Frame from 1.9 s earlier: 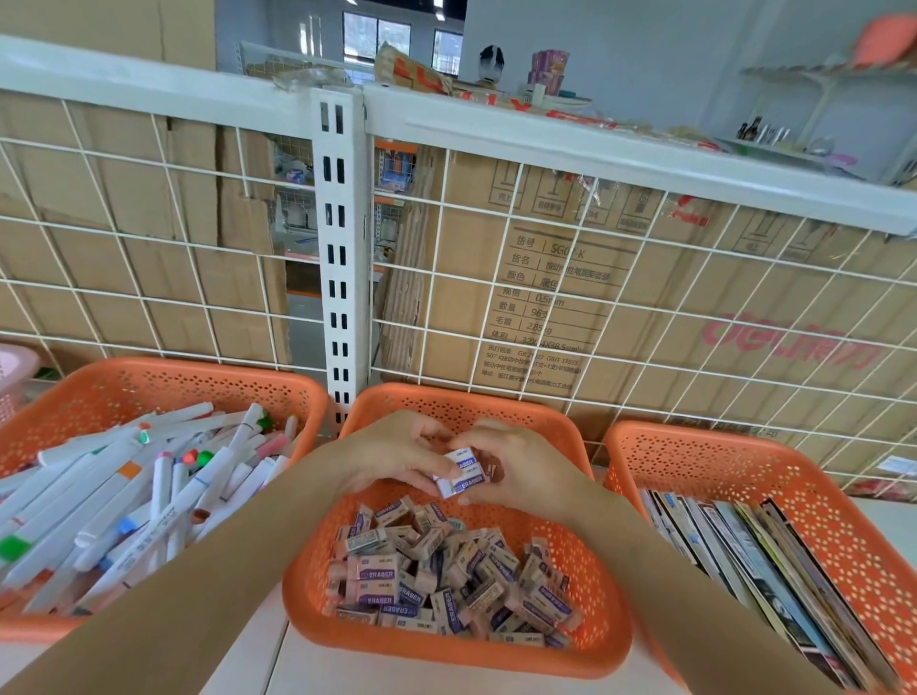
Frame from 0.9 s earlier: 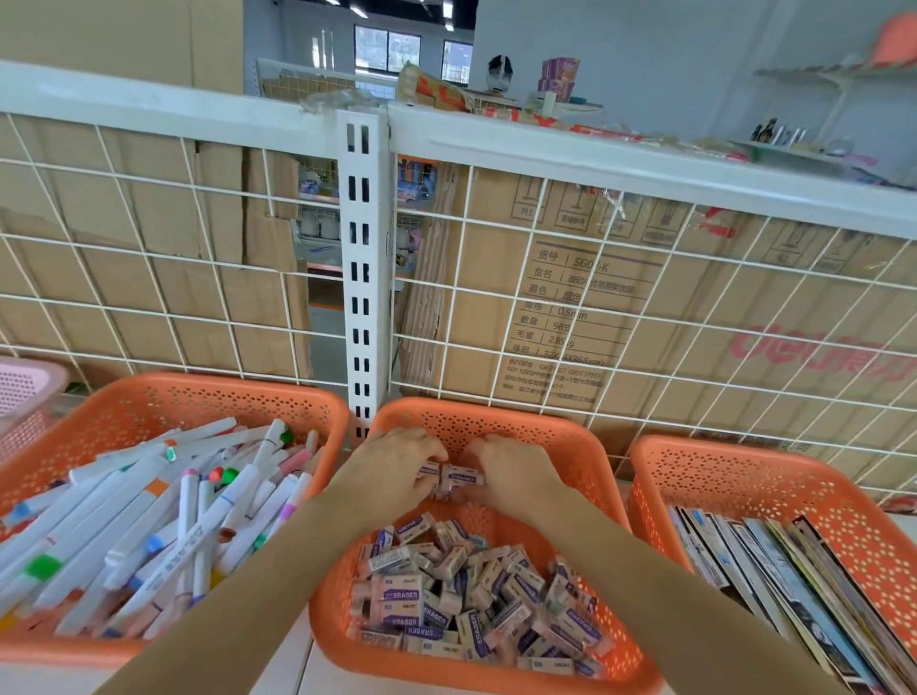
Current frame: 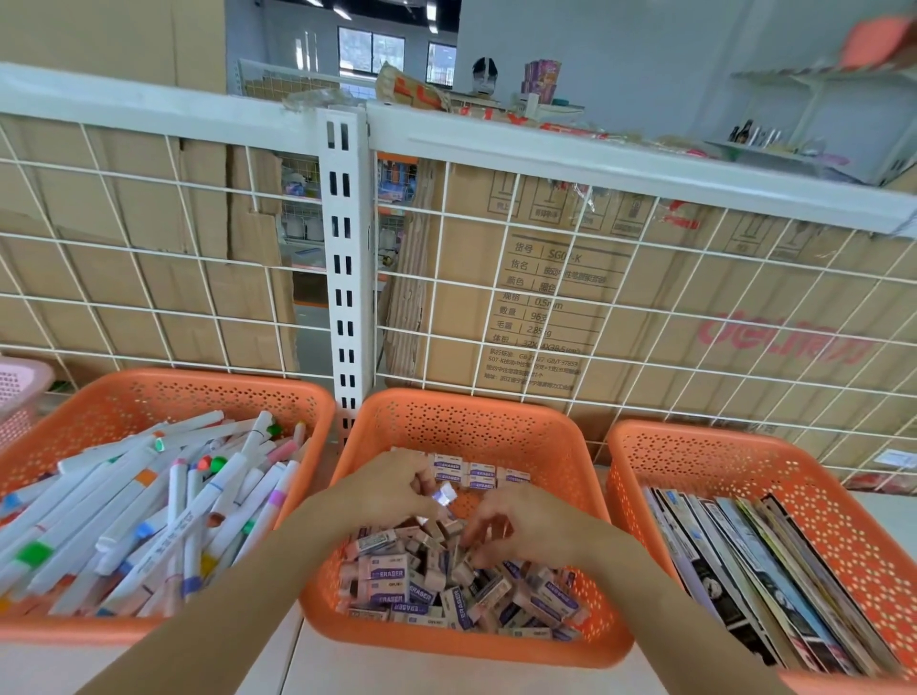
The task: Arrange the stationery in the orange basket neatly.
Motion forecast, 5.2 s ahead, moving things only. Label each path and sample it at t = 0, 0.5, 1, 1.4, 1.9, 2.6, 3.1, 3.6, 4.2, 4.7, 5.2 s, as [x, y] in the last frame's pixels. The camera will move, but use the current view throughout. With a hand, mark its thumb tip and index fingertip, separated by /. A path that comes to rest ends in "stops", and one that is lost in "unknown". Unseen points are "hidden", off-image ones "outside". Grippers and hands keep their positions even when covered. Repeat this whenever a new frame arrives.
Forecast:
white and blue eraser: [444, 494] [443, 487] [463, 452] [472, 448] [493, 462] [480, 466] [480, 466] [480, 466] [480, 466] hidden hidden
white and blue eraser: hidden [469, 556] [471, 477] [469, 465] [490, 471] [480, 476] [480, 476] [480, 476] [480, 476] hidden hidden
white and blue eraser: hidden hidden hidden hidden hidden hidden hidden [435, 486] [429, 485] [463, 470] [483, 453]
white and blue eraser: hidden hidden hidden hidden hidden hidden hidden hidden hidden [473, 494] [481, 474]
left hand: [446, 512]/[435, 498] [447, 508]/[452, 480] [470, 469]/[464, 443] [475, 454]/[467, 443] [445, 471]/[450, 447] [481, 515]/[488, 499] [497, 546]/[499, 534] [437, 479]/[442, 474] [429, 473]/[439, 472] [462, 480]/[469, 465] [483, 490]/[494, 445]
right hand: [465, 553]/[458, 538] [468, 570]/[458, 549] [476, 462]/[471, 457] [462, 482]/[465, 431] [491, 476]/[490, 451] [492, 463]/[493, 439] [506, 484]/[501, 465] [456, 544]/[467, 534] [444, 569]/[438, 531] [467, 467]/[469, 458] [482, 465]/[487, 448]

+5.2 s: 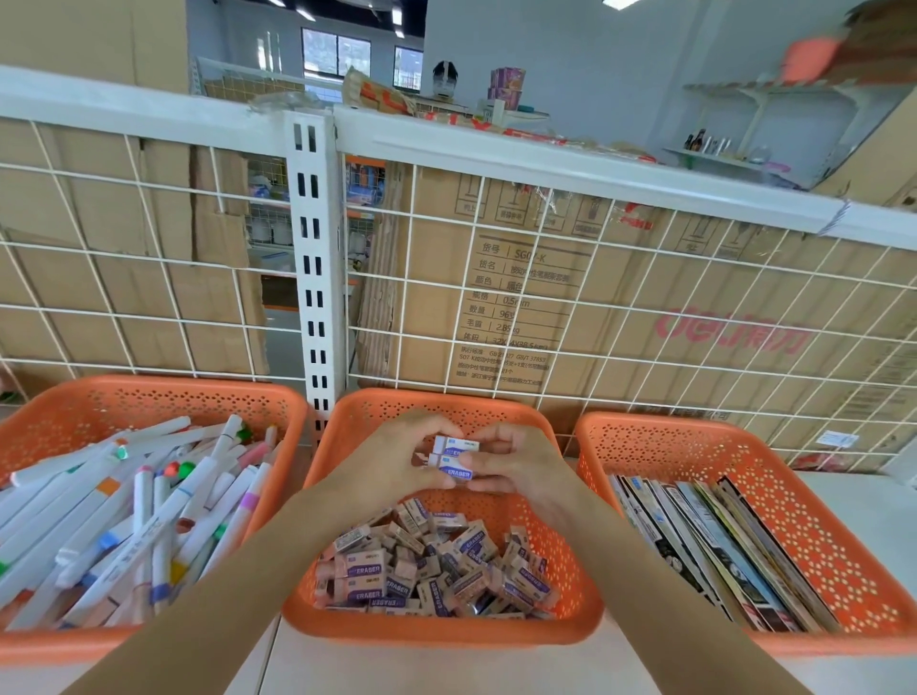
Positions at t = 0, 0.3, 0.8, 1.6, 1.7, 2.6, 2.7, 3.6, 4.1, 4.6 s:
white and blue eraser: [456, 447] [475, 440] [499, 466] [494, 466] [494, 466] [494, 466] hidden hidden hidden hidden
white and blue eraser: [454, 467] [476, 453] [497, 475] [494, 476] [494, 476] hidden hidden hidden hidden hidden
white and blue eraser: hidden hidden hidden hidden hidden [433, 500] [430, 498] [442, 457] [446, 443] [427, 444]
white and blue eraser: hidden hidden hidden hidden hidden hidden [468, 508] [454, 473] [444, 458] [424, 457]
left hand: [457, 483]/[467, 439] [479, 463]/[482, 432] [503, 487]/[497, 468] [487, 547]/[502, 536] [469, 545]/[487, 530] [428, 489]/[427, 474] [426, 487]/[426, 475] [453, 425]/[452, 438] [448, 473]/[454, 430] [383, 443]/[388, 394]
right hand: [456, 459]/[460, 443] [512, 417]/[510, 410] [533, 432]/[531, 419] [529, 435]/[527, 425] [529, 435]/[528, 427] [481, 539]/[477, 533] [470, 514]/[475, 507] [445, 452]/[438, 458] [440, 447]/[448, 431] [427, 465]/[431, 434]

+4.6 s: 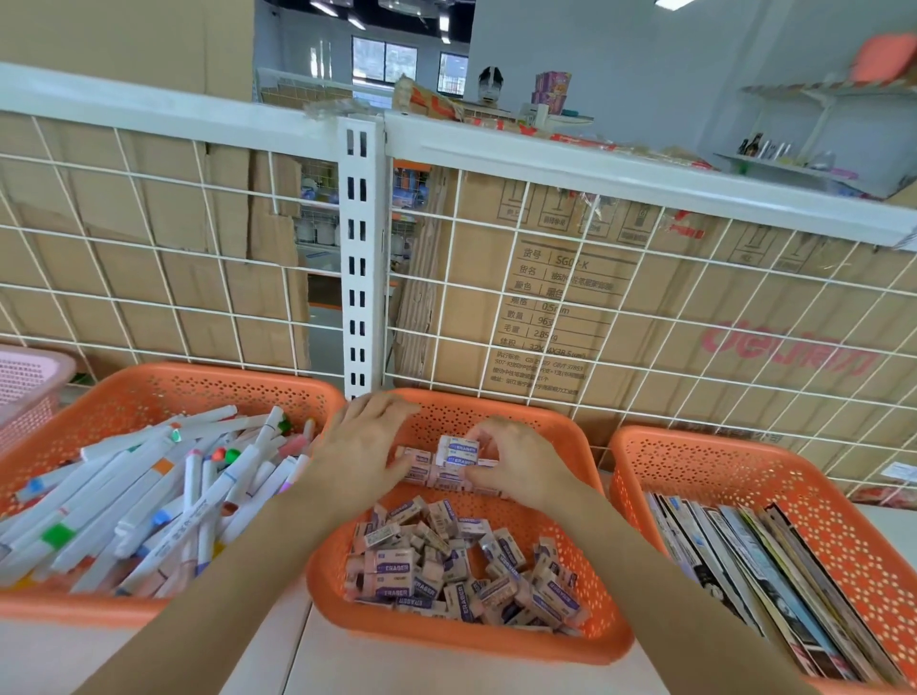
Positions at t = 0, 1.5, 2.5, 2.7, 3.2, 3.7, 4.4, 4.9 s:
white and blue eraser: [458, 447] [409, 452] hidden hidden hidden hidden hidden hidden
white and blue eraser: [456, 460] [407, 464] hidden hidden hidden hidden hidden hidden
white and blue eraser: hidden [440, 501] [445, 491] [438, 489] [450, 471] [456, 453] [450, 465] [450, 465]
white and blue eraser: hidden [406, 509] [443, 468] [444, 469] [457, 457] [457, 445] [452, 456] [452, 456]
left hand: [415, 443]/[423, 395] [410, 517]/[416, 499] [446, 464]/[448, 453] [438, 464]/[436, 455] [447, 452]/[439, 438] [425, 451]/[435, 418] [442, 467]/[454, 446] [425, 498]/[456, 499]
right hand: [457, 468]/[462, 437] [438, 497]/[443, 501] [451, 470]/[447, 462] [442, 472]/[439, 461] [439, 479]/[436, 432] [457, 467]/[447, 438] [475, 516]/[459, 496] [478, 501]/[503, 503]

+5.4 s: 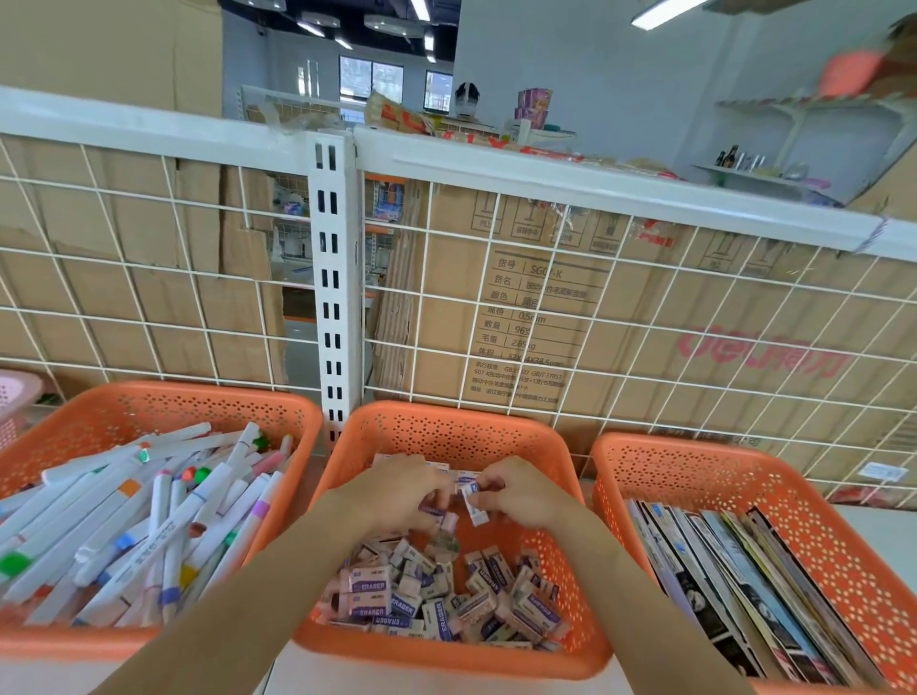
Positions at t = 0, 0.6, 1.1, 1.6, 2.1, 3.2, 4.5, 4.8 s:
white and blue eraser: [473, 500] [460, 499] [467, 474] [485, 467] [472, 482] [467, 478] hidden hidden
white and blue eraser: [434, 509] [443, 499] [461, 456] [484, 454] [474, 472] [467, 470] hidden hidden
white and blue eraser: hidden hidden hidden hidden hidden [504, 509] [505, 493] [511, 478]
left hand: [439, 524]/[444, 505] [454, 489]/[438, 467] [470, 474]/[465, 450] [484, 476]/[492, 436] [470, 494]/[484, 459] [450, 541]/[462, 542] [504, 501]/[506, 463] [514, 489]/[518, 453]
right hand: [467, 497]/[483, 508] [454, 499]/[450, 490] [464, 454]/[461, 460] [500, 439]/[498, 435] [529, 456]/[526, 439] [503, 487]/[489, 473] [507, 475]/[509, 464] [523, 456]/[521, 446]

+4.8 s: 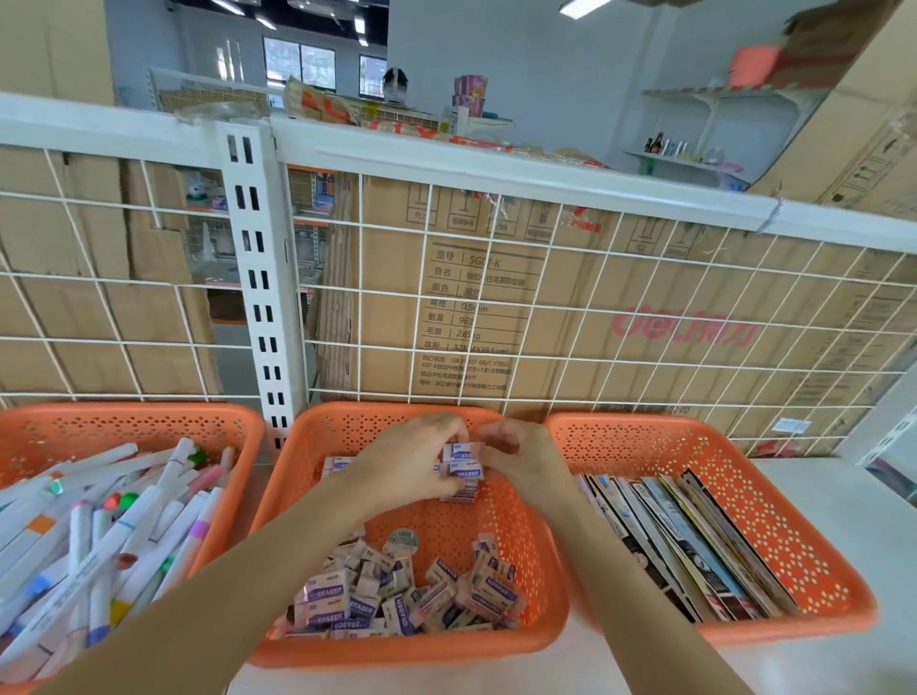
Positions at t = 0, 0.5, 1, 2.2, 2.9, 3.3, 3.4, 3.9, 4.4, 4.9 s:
left hand: [467, 477]/[469, 442] [465, 481]/[465, 458] [422, 418]/[417, 397] [357, 461]/[354, 462] [366, 463]/[353, 467] [373, 467]/[369, 419] [361, 482]/[377, 431] [354, 493]/[365, 463] [374, 491]/[382, 453] [387, 486]/[400, 457]
right hand: [474, 445]/[471, 435] [500, 442]/[498, 427] [459, 448]/[454, 428] [442, 449]/[453, 463] [436, 449]/[455, 460] [451, 446]/[460, 431] [450, 465]/[452, 436] [448, 483]/[446, 463] [436, 481]/[434, 457] [427, 482]/[426, 465]

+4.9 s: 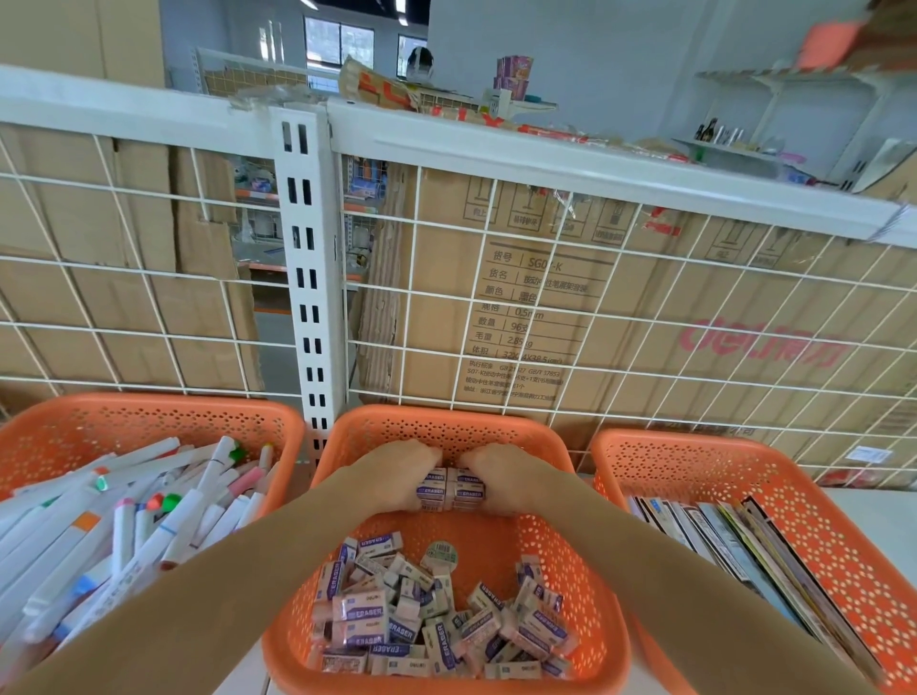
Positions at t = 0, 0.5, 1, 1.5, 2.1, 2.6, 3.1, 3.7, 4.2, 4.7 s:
white and blue eraser: hidden hidden hidden hidden hidden hidden hidden [415, 570] [434, 534] [439, 526]
white and blue eraser: hidden hidden hidden hidden hidden hidden hidden hidden [479, 508] [445, 503]
left hand: [425, 494]/[438, 464] [445, 498]/[448, 465] [449, 493]/[456, 465] [444, 500]/[459, 458] [407, 499]/[427, 459] [391, 476]/[389, 484] [407, 485]/[399, 476] [415, 570]/[422, 551] [423, 524]/[433, 520] [434, 513]/[441, 504]
right hand: [467, 493]/[465, 475] [481, 496]/[478, 468] [481, 495]/[477, 461] [475, 494]/[470, 460] [474, 501]/[469, 452] [479, 496]/[503, 474] [466, 499]/[484, 482] [469, 589]/[459, 583] [492, 494]/[481, 489] [448, 515]/[446, 495]

